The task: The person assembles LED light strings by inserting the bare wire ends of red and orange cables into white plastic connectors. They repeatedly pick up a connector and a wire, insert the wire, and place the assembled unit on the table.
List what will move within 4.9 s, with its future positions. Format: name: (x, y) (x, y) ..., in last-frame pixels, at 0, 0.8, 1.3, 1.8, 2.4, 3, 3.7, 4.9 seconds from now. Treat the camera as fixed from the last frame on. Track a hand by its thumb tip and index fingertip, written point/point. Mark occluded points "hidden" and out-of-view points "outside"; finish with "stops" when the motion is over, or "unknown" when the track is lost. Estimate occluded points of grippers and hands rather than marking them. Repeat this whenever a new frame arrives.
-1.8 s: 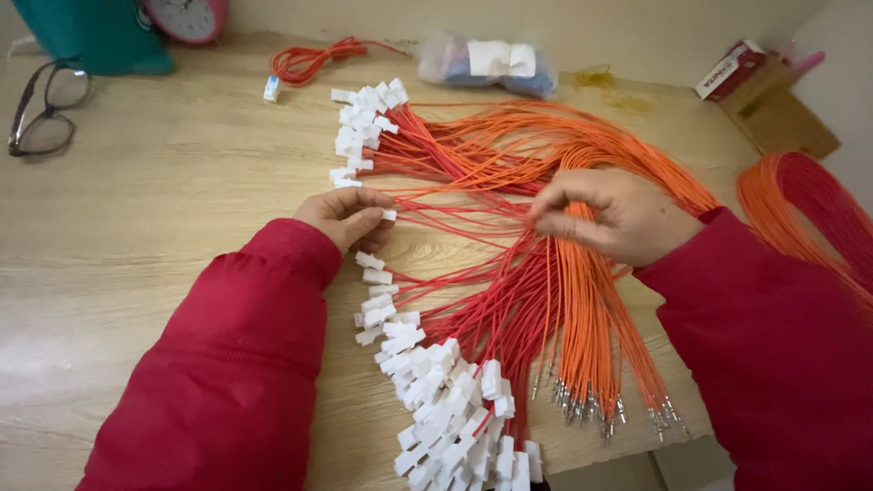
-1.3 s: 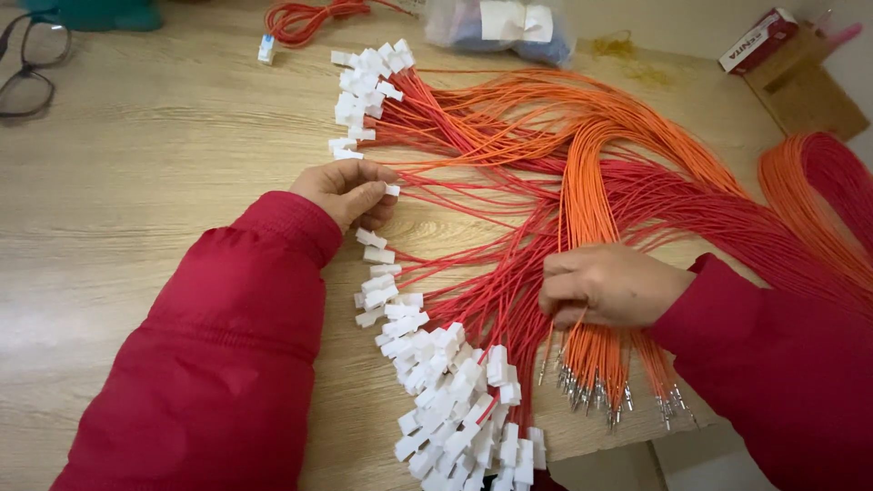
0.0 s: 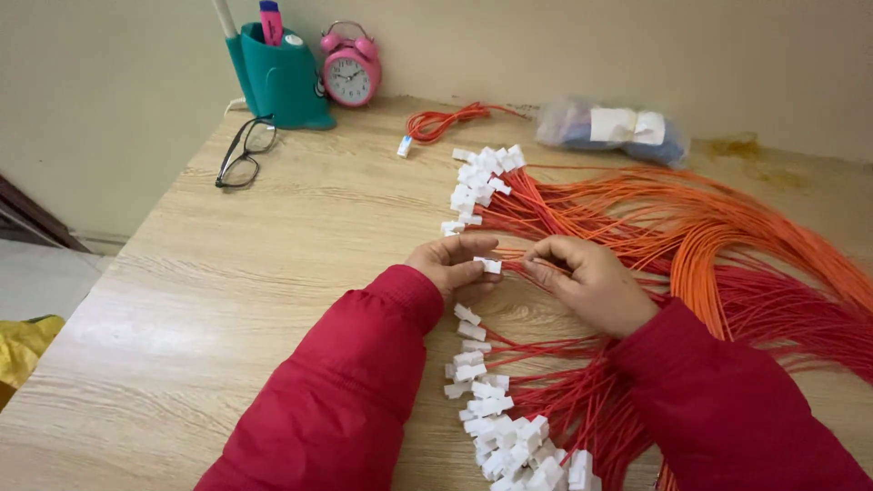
left hand: (484, 268)/(492, 243) (481, 249)/(491, 252) (482, 248)/(487, 258) (481, 246)/(489, 254) (483, 246)/(489, 254) (488, 250)/(488, 258) (496, 254)/(494, 258) (481, 259)/(482, 238)
right hand: (529, 265)/(523, 262) (537, 267)/(529, 262) (535, 280)/(529, 272) (542, 278)/(535, 275) (537, 277)/(531, 273) (525, 281)/(523, 275) (519, 279)/(519, 277) (533, 352)/(538, 346)

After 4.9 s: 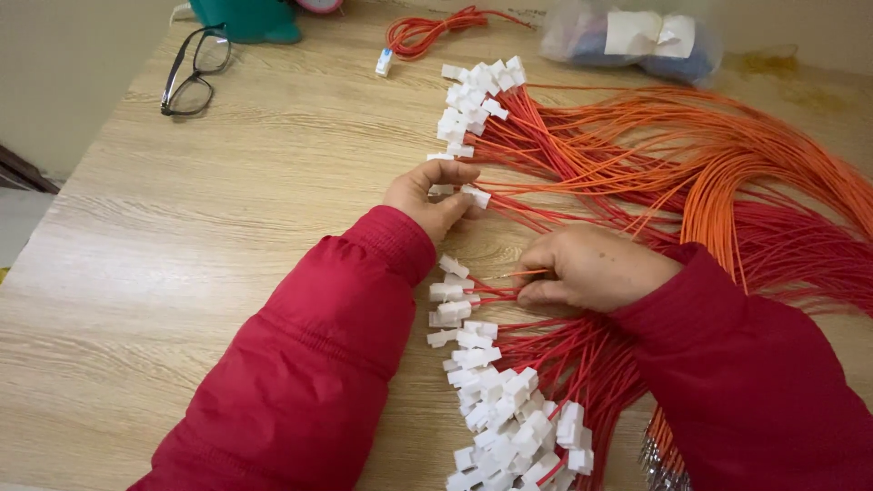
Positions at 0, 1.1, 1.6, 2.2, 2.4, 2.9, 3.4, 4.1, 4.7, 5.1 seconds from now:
white connector with red wire: (476, 196) (474, 188) (480, 189) (483, 190) (484, 189) (487, 192) (489, 193) (492, 198) (497, 184) (477, 174)
white connector with red wire: hidden (474, 205) (475, 204) (480, 207) (481, 208) (482, 207) (485, 210) (488, 214) (487, 212) (490, 224)
orange wire with metal tip: (529, 273) (529, 188) (528, 190) (531, 194) (532, 193) (531, 193) (527, 195) (524, 198) (527, 186) hidden
left hand: (472, 198)/(474, 174) (473, 181)/(481, 166) (471, 184)/(483, 168) (475, 197)/(481, 177) (476, 198)/(481, 177) (480, 195)/(483, 181) (486, 195)/(487, 178) (490, 201)/(489, 180) (492, 197)/(488, 168) (494, 210)/(494, 192)
right hand: (527, 302)/(533, 295) (549, 191)/(535, 201) (543, 193)/(532, 198) (547, 202)/(542, 196) (548, 201)/(542, 194) (548, 199)/(543, 191) (541, 201)/(538, 194) (537, 203)/(535, 205) (537, 191)/(533, 189) (548, 186)/(546, 160)

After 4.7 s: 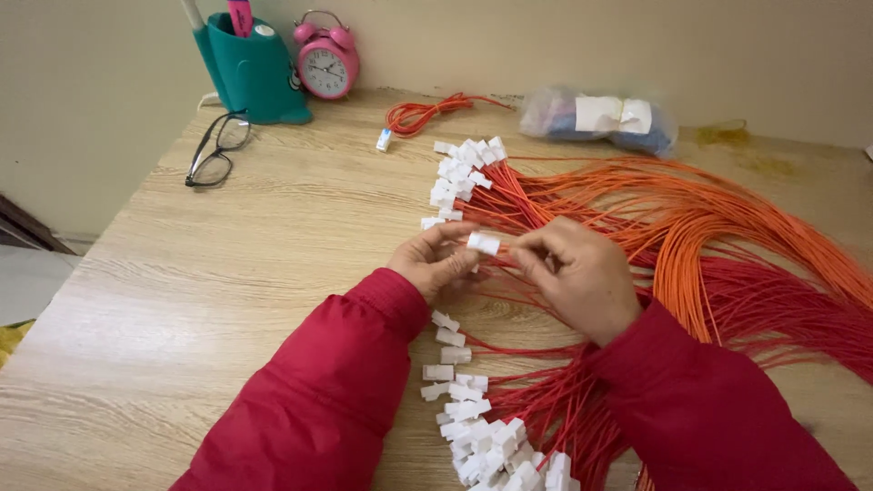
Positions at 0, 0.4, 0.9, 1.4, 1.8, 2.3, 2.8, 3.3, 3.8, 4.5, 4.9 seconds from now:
white connector with red wire: (483, 244) (465, 235) hidden hidden hidden hidden hidden hidden hidden hidden hidden
white connector with red wire: (475, 269) (478, 280) (477, 274) (459, 264) (462, 266) (462, 267) (465, 266) (468, 266) (471, 265) (472, 264) (470, 251)
orange wire with metal tip: hidden hidden hidden hidden hidden hidden (571, 346) (489, 253) (493, 255) (497, 248) (507, 251)
left hand: (478, 256)/(474, 229) (481, 267)/(481, 250) (477, 263)/(481, 255) (477, 267)/(478, 255) (479, 271)/(481, 258) (481, 272)/(482, 258) (478, 272)/(481, 256) (482, 257)/(483, 244) (475, 256)/(477, 247) (473, 250)/(476, 247) (464, 250)/(474, 236)
right hand: (516, 251)/(512, 250) (527, 246)/(523, 224) (617, 277)/(606, 273) (667, 366)/(659, 364) (658, 315)/(655, 315) (683, 299)/(681, 306) (588, 332)/(585, 335) (491, 258)/(486, 262) (503, 263)/(495, 256) (510, 258)/(505, 253) (521, 258)/(520, 253)

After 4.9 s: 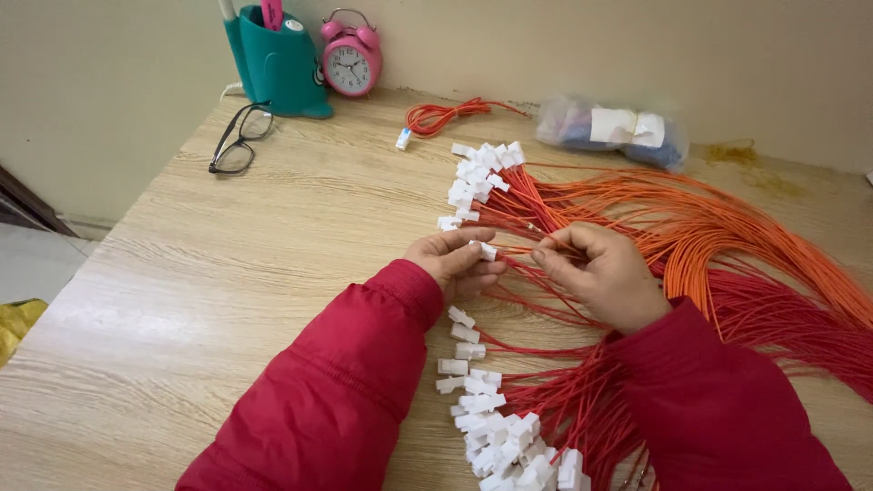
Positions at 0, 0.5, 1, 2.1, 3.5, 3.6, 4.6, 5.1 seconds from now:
white connector with red wire: (486, 251) (488, 252) (487, 250) (487, 253) (488, 256) (489, 255) (450, 243) hidden
orange wire with metal tip: (525, 251) (527, 252) (528, 251) (524, 255) (515, 259) (514, 258) (497, 249) hidden
left hand: (480, 249)/(490, 237) (483, 249)/(493, 235) (484, 245)/(486, 221) (481, 252)/(484, 228) (488, 256)/(489, 233) (490, 258)/(491, 235) (473, 242)/(474, 221) (485, 249)/(494, 247)
right hand: (538, 258)/(538, 254) (546, 257)/(544, 251) (544, 261)/(543, 254) (541, 264)/(540, 257) (521, 264)/(522, 261) (520, 264)/(518, 260) (511, 301)/(502, 296) (506, 356)/(514, 336)

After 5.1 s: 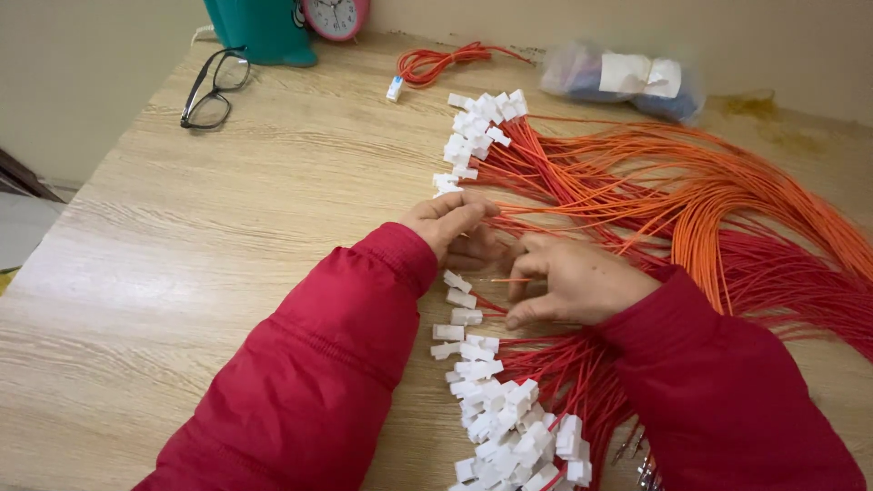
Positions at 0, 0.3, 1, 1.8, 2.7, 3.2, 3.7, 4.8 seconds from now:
white connector with red wire: (460, 297) (472, 282) (500, 230) (490, 225) stops
white connector with red wire: (457, 281) (459, 265) (480, 244) hidden (470, 240) (479, 234) hidden hidden
white connector with red wire: (467, 316) (462, 291) (461, 280) stops
orange wire with metal tip: (518, 280) (519, 280) (530, 240) (529, 216) (526, 225) (527, 208) (533, 221) (521, 222)
right hand: (505, 322)/(514, 301) (512, 304)/(523, 297) (531, 257)/(526, 258) (538, 222)/(534, 215) (523, 237)/(518, 229) (540, 215)/(532, 211) (549, 219)/(541, 229) (535, 228)/(530, 231)

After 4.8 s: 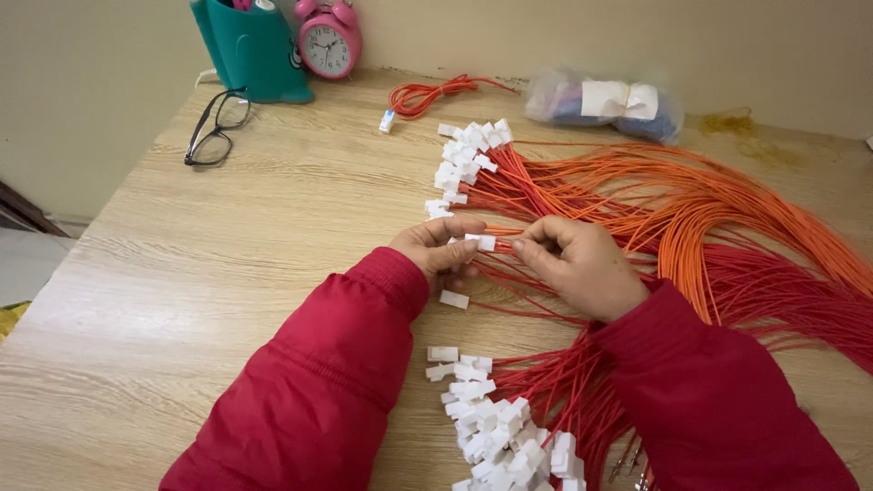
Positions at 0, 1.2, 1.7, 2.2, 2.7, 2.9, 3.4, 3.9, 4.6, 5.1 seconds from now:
orange wire with metal tip: hidden hidden (635, 435) (637, 435) (640, 449) (636, 415) (498, 222) (491, 244) (506, 239) (505, 238)
left hand: (477, 247)/(480, 228) (474, 245)/(479, 230) (472, 244)/(479, 228) (472, 245)/(478, 230) (473, 246)/(479, 232) (474, 247)/(478, 232) (475, 243)/(480, 220) (478, 243)/(476, 236) (462, 240)/(471, 216) (459, 235)/(469, 221)
right hand: (522, 249)/(518, 252) (563, 225)/(552, 211) (662, 365)/(651, 360) (647, 408)/(640, 401) (640, 432)/(648, 419) (639, 409)/(648, 400) (509, 228)/(502, 224) (499, 248)/(493, 242) (522, 247)/(519, 249) (524, 243)/(521, 250)

